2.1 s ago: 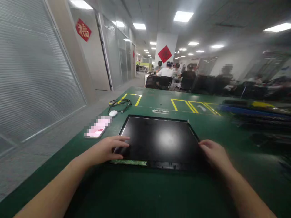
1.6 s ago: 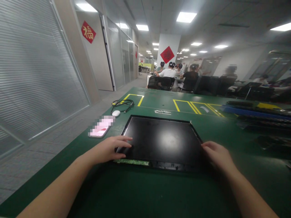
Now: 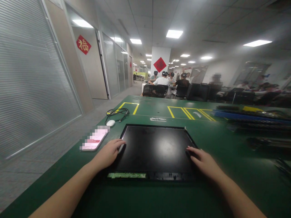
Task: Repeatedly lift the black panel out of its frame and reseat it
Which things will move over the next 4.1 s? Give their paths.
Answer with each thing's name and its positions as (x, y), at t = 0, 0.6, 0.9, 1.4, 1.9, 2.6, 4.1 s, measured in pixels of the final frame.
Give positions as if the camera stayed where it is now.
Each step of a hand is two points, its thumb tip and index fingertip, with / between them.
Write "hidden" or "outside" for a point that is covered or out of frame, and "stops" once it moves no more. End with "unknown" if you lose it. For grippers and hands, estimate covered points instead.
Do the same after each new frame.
left hand: (117, 149)/(126, 144) (115, 150)/(125, 147) (115, 150)/(125, 148) (123, 155)/(125, 150) (120, 171)/(127, 155) (121, 169)/(130, 156) (118, 144)/(118, 138)
right hand: (192, 156)/(185, 149) (192, 157)/(186, 152) (191, 156)/(186, 152) (197, 152)/(193, 150) (198, 154)/(194, 151) stops

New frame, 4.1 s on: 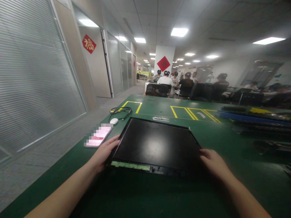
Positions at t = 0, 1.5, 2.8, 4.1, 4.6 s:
black flat panel: (158, 142) (157, 144) (173, 140) hidden hidden
left hand: (121, 142)/(121, 136) (127, 150)/(128, 144) (121, 137)/(127, 132) unknown

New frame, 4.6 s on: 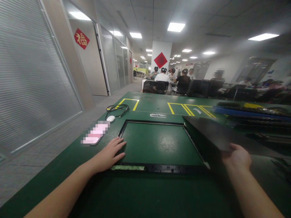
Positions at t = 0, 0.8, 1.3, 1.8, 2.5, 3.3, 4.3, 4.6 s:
black flat panel: hidden (219, 135) (218, 135) (218, 134) (203, 129) (167, 143) (150, 135) (150, 135)
left hand: (124, 153)/(127, 143) (125, 153)/(127, 143) (127, 158)/(128, 145) (127, 154)/(128, 144) (122, 136)/(124, 135) (112, 133)/(121, 132) (112, 131)/(116, 127) (112, 131)/(115, 127)

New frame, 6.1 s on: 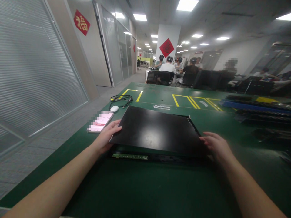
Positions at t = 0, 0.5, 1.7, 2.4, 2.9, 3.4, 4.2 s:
left hand: (124, 128)/(124, 121) (124, 127)/(126, 120) (127, 133)/(127, 122) (128, 133)/(128, 122) (127, 133)/(127, 122) (126, 129)/(127, 120) (125, 131)/(126, 123)
right hand: (203, 137)/(203, 134) (201, 138)/(201, 135) (200, 140)/(199, 138) stops

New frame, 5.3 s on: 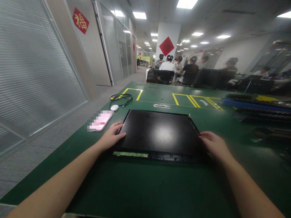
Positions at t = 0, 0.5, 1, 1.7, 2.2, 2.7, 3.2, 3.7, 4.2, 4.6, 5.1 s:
left hand: (126, 133)/(125, 126) (127, 134)/(126, 128) (127, 135)/(125, 129) (127, 136)/(125, 129) (126, 133)/(126, 128) (124, 146)/(129, 133) (121, 150)/(131, 136) (121, 150)/(132, 138) (121, 150)/(132, 138) (125, 142)/(132, 136) (123, 135)/(127, 127)

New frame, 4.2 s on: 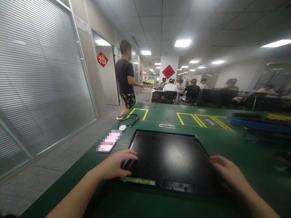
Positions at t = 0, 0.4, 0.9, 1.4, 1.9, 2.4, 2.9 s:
left hand: (128, 176)/(139, 162) (133, 166)/(139, 158) (130, 158)/(134, 148) (127, 153)/(133, 145) (130, 149)/(130, 142) (135, 154)/(132, 144) (134, 152)/(134, 142)

